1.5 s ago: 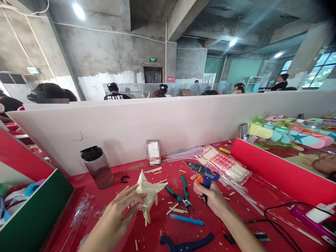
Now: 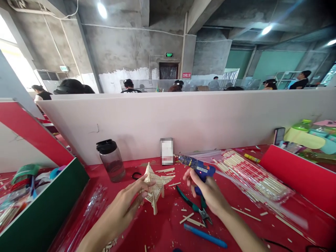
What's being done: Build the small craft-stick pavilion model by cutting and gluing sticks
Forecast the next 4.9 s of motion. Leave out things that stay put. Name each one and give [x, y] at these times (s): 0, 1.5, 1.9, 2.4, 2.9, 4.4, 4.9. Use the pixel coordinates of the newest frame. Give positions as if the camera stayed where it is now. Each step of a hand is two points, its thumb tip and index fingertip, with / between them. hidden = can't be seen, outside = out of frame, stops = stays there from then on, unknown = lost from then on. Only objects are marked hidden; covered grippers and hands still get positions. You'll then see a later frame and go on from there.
blue hot glue gun: [199, 169] [187, 191] [185, 191] [186, 190] [185, 190] [193, 186] [218, 194]
right hand: [190, 171]/[186, 178] [183, 197]/[181, 195] [180, 196]/[182, 199] [181, 195]/[181, 194] [182, 195]/[180, 195] [189, 193]/[188, 201] [214, 202]/[217, 202]

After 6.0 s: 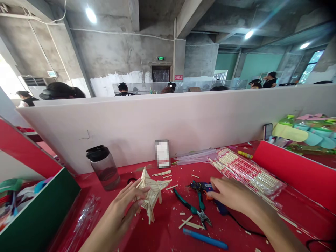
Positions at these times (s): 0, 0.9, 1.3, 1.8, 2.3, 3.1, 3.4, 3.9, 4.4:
left hand: [140, 202]/[145, 198] [145, 200]/[149, 201] [140, 194]/[138, 188] [141, 194]/[141, 191] stops
right hand: [210, 193]/[214, 193] [152, 203]/[151, 206] [156, 201]/[153, 205] [155, 203]/[151, 206] [157, 201]/[151, 206] [157, 202]/[151, 206] [157, 200]/[152, 205] [158, 203]/[152, 208] [157, 203]/[151, 208]

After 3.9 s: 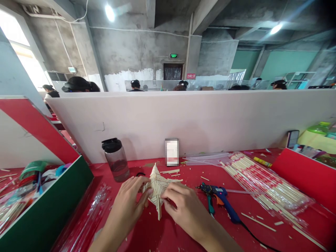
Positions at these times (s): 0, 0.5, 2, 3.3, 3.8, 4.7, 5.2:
short wooden stick: hidden hidden hidden hidden hidden [152, 217] [155, 210]
left hand: [151, 189]/[151, 186] [151, 189]/[150, 186] [96, 232]/[106, 221] [114, 222]/[111, 228] [106, 231]/[104, 242] [143, 211]/[147, 216] [149, 206]/[153, 210]
right hand: [167, 200]/[161, 203] [166, 199]/[161, 203] [194, 180]/[192, 186] [194, 187]/[194, 196] [194, 190]/[193, 197] [159, 225]/[151, 220] [163, 216]/[156, 216]

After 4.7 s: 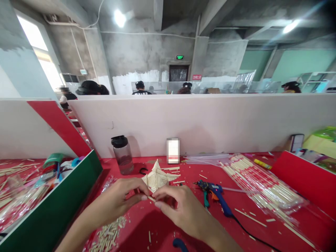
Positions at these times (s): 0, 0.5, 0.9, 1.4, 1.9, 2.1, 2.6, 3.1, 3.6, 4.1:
short wooden stick: [152, 199] [154, 194] [156, 191] [163, 191] stops
left hand: [145, 194]/[148, 198] [150, 190]/[153, 194] [154, 190]/[156, 196] [148, 177]/[147, 168] [151, 181]/[151, 175] stops
right hand: [157, 205]/[151, 201] [161, 198]/[155, 199] [160, 196]/[156, 197] [165, 192]/[163, 194] [165, 193]/[163, 196] [164, 193]/[163, 196] [164, 191]/[167, 193] [164, 193]/[166, 192] [164, 191]/[162, 191] [164, 193]/[162, 189]

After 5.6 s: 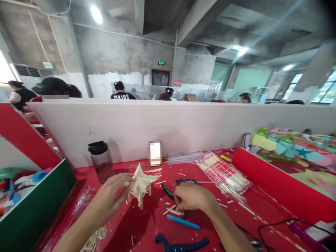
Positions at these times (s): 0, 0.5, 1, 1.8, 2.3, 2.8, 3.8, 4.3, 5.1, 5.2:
light blue marker pen: [184, 222] [170, 220] [165, 214] [167, 208] [164, 203] [171, 186] [169, 189] [168, 191] [164, 195] [163, 195]
light blue marker cap: [170, 217] [165, 220] [160, 213] [157, 205] stops
left hand: [131, 187]/[134, 182] [129, 189]/[135, 185] [129, 192]/[140, 187] [128, 192]/[141, 187] [124, 193]/[142, 185] [123, 197]/[142, 185] [122, 197]/[142, 186] [123, 197]/[142, 186] [123, 198]/[141, 189] [123, 199]/[142, 189]
right hand: [181, 209]/[181, 210] [173, 220]/[168, 215] [165, 216]/[164, 214] [173, 216]/[161, 198] [156, 205]/[148, 208] [161, 189]/[152, 191] [161, 188]/[157, 187] [160, 190]/[156, 188] [157, 194]/[154, 194] [156, 195]/[153, 195]

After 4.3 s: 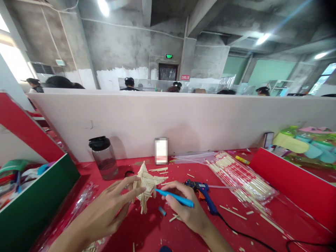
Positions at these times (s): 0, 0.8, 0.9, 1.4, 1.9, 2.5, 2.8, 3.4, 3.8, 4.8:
light blue marker pen: [176, 198] [171, 203] [170, 202] [169, 203] [169, 203] [168, 203] [169, 204] [169, 204] [169, 198] [167, 198]
left hand: [123, 200]/[145, 189] [123, 201]/[144, 192] [123, 202]/[145, 192] [120, 204]/[148, 195] [122, 204]/[147, 196] [123, 204]/[147, 196] [121, 205]/[148, 195] [122, 205]/[148, 195] [121, 201]/[143, 185] [123, 197]/[140, 183]
right hand: [166, 196]/[162, 192] [162, 201]/[159, 199] [161, 202]/[158, 201] [160, 202]/[157, 202] [160, 202]/[157, 201] [160, 202]/[156, 201] [160, 202]/[156, 201] [160, 202]/[157, 201] [160, 199]/[157, 198] [155, 198]/[157, 200]

